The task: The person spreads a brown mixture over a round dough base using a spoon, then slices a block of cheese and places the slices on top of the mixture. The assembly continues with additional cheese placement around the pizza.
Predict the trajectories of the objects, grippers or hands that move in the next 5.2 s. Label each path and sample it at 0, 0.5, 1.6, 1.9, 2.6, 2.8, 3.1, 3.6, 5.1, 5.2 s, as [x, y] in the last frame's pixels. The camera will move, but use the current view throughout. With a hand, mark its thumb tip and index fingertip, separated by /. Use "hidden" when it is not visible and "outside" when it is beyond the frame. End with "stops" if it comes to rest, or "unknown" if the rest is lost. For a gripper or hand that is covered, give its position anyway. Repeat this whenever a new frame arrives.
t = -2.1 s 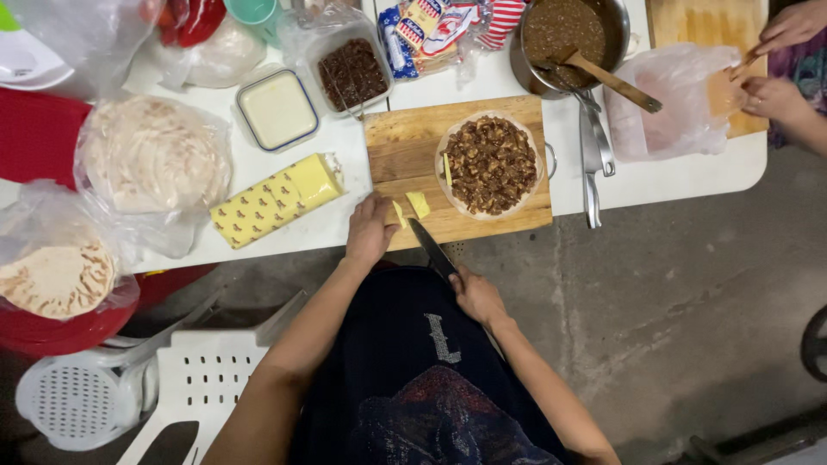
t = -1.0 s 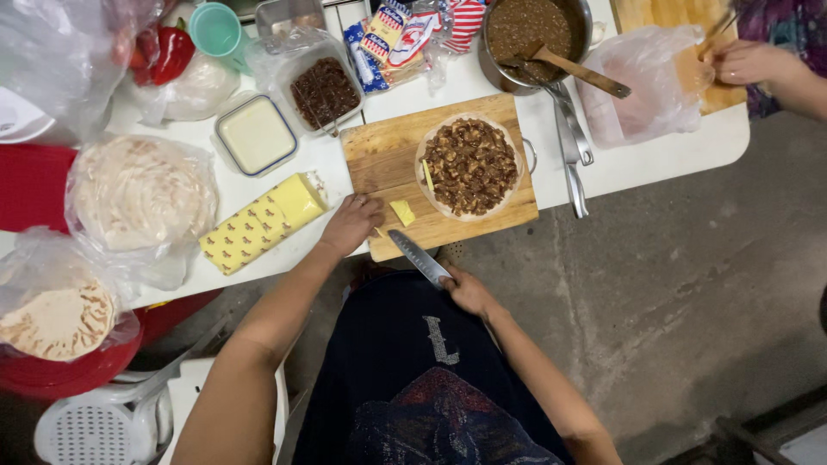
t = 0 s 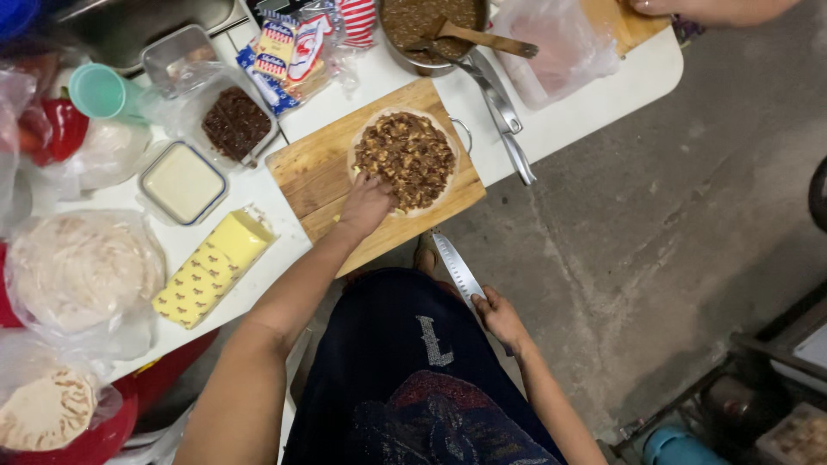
kitchen knife with black handle: [460, 274] [448, 260] [422, 221] [415, 220] [372, 216] stops
left hand: [390, 209]/[390, 212] [369, 185]/[371, 178] [338, 236]/[332, 227] [338, 241]/[333, 229] [363, 248]/[357, 231] [362, 247]/[357, 229] [362, 247]/[357, 229] [362, 248]/[357, 230] [359, 210]/[354, 205] [359, 211]/[355, 206]
right hand: [474, 297]/[469, 301] [464, 288]/[464, 285] [443, 246]/[444, 236] [440, 250]/[440, 241] [400, 247]/[400, 234] [400, 246]/[402, 236] [400, 247]/[400, 231] [401, 249]/[400, 233] [397, 244]/[404, 240] [397, 244]/[404, 240]

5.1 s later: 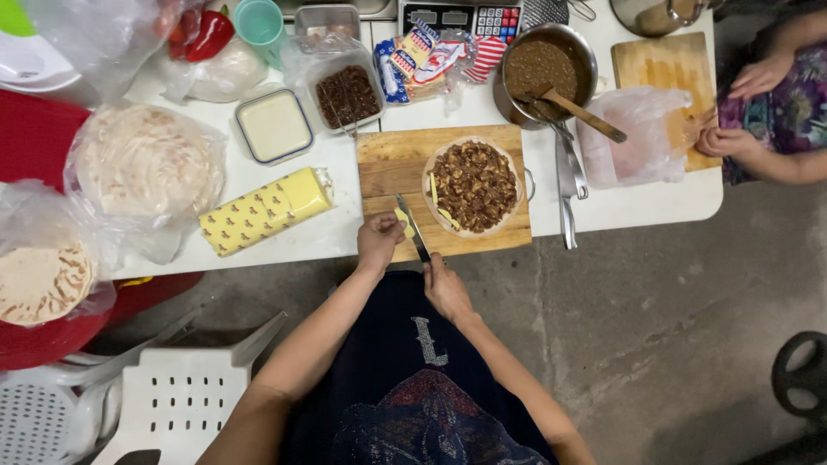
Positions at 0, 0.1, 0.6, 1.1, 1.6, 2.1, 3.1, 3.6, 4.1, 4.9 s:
kitchen knife with black handle: [415, 231] [416, 234] [402, 248] [398, 260] [401, 260] [406, 257] [467, 265] [489, 291] [475, 283] [418, 278]
thin yellow cheese strip: [403, 222] [405, 223] [380, 231] [391, 237] [391, 237] [372, 248] [425, 183] [436, 174] [448, 163] [448, 163]
left hand: [403, 222]/[398, 217] [403, 223]/[400, 217] [371, 237]/[365, 227] [381, 251]/[379, 245] [382, 252]/[381, 245] [377, 245]/[379, 236] [418, 181]/[424, 172] [422, 175]/[427, 167] [419, 166]/[422, 157] [382, 251]/[381, 239]
right hand: [426, 266]/[432, 264] [426, 266]/[433, 265] [419, 283]/[422, 278] [405, 299]/[414, 293] [409, 301]/[417, 297] [411, 286]/[412, 283] [466, 300]/[468, 300] [482, 324]/[481, 330] [477, 318]/[478, 318] [432, 304]/[434, 300]

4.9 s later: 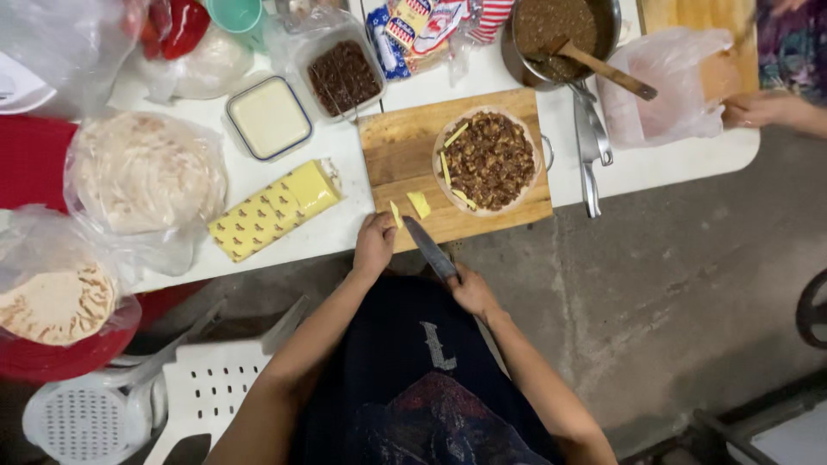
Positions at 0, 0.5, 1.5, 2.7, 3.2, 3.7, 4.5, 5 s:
kitchen knife with black handle: [432, 252] [416, 247] [514, 266] [433, 219] [432, 210] [431, 209] [426, 214] [422, 214]
thin yellow cheese strip: [395, 213] [381, 210] [468, 124] [486, 111] stops
left hand: [392, 229]/[390, 216] [387, 215]/[379, 209] [441, 124]/[447, 122] [381, 228]/[382, 217] [406, 230]/[406, 212] [406, 227]/[407, 210] [406, 203]/[400, 187] [406, 197]/[403, 193]
right hand: [448, 277]/[450, 272] [429, 265]/[429, 262] [517, 297]/[510, 301] [447, 258]/[448, 237] [451, 250]/[451, 229] [451, 250]/[453, 230] [438, 242]/[441, 237] [438, 248]/[444, 243]

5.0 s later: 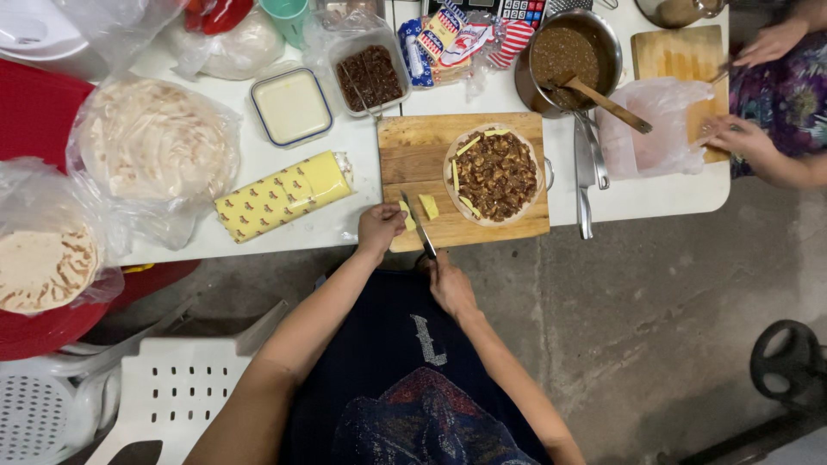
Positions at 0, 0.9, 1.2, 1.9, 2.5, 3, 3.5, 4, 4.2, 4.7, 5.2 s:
kitchen knife with black handle: [420, 229] [415, 237] [414, 238] [411, 242] [422, 241] [513, 267] [512, 295] [513, 303] [511, 301] [508, 299] [426, 261]
thin yellow cheese strip: [406, 216] [404, 221] [404, 221] [379, 220] [385, 223] [466, 212] hidden hidden hidden [490, 224] [501, 217]
left hand: [406, 210]/[402, 207] [398, 230]/[393, 220] [397, 230]/[392, 221] [391, 224]/[381, 207] [396, 219]/[388, 215] [458, 217]/[462, 205] [464, 223]/[467, 218] [468, 224]/[470, 220] [468, 226]/[469, 223] [474, 224]/[482, 218] [369, 212]/[378, 199]
right hand: [432, 263]/[438, 259] [427, 275]/[432, 270] [426, 279]/[430, 266] [421, 271]/[423, 265] [430, 275]/[435, 270] [502, 298]/[499, 300] [501, 323]/[498, 324] [502, 331]/[497, 334] [499, 329]/[496, 332] [498, 326]/[496, 328] [445, 285]/[450, 282]

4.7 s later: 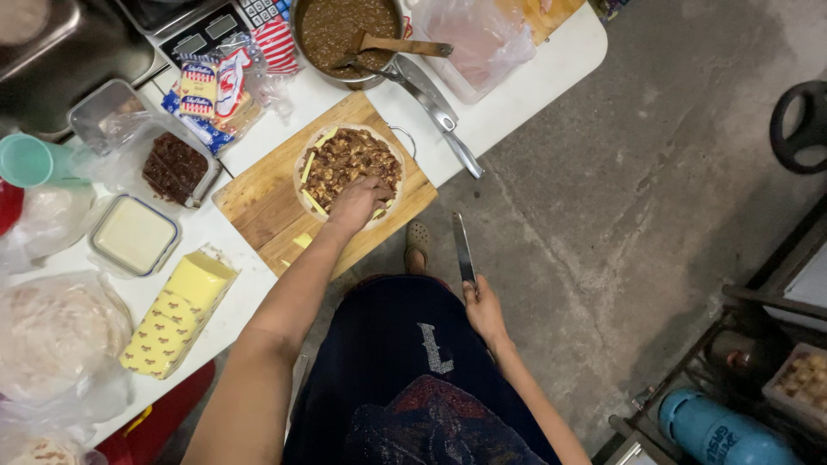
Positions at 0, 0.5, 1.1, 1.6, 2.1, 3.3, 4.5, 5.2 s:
kitchen knife with black handle: [463, 252] [364, 267] [353, 269] [369, 261] [449, 260] [349, 235] [339, 230] [339, 232]
thin yellow cheese strip: [286, 264] [286, 264] [283, 267] [293, 250] [386, 176] [381, 183] stops
left hand: [386, 208]/[391, 196] [285, 257]/[286, 241] [314, 261]/[293, 251] [314, 250]/[302, 240] [389, 184]/[385, 172] [276, 272]/[270, 260] [337, 274]/[320, 249] [335, 277]/[319, 251]
right hand: [466, 283]/[467, 283] [393, 279]/[398, 271] [375, 277]/[378, 270] [393, 274]/[395, 269] [464, 285]/[462, 284] [382, 261]/[379, 246] [374, 260]/[368, 239] [373, 262]/[368, 244]

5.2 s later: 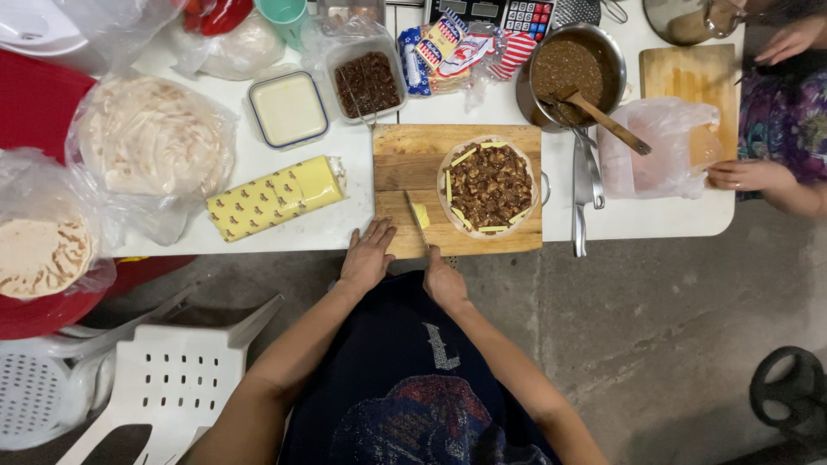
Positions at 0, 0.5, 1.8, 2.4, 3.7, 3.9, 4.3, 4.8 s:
kitchen knife with black handle: [419, 223] [421, 227] [412, 233] [407, 228] [517, 301] [516, 313] [519, 301] [428, 251]
thin yellow cheese strip: hidden [412, 215] [393, 214] [393, 214] [504, 196] [502, 202] [506, 194] [524, 189]
left hand: [391, 257]/[393, 228] [396, 223]/[388, 205] [383, 231]/[378, 218] [384, 229]/[379, 217] [497, 193]/[497, 186] [495, 195]/[493, 188] [483, 191]/[483, 174] [371, 191]/[369, 181]
right hand: [430, 267]/[434, 249] [429, 255]/[431, 250] [430, 261]/[435, 255] [424, 257]/[424, 244] [505, 326]/[501, 331] [503, 341]/[498, 345] [509, 331]/[504, 333] [449, 282]/[454, 282]

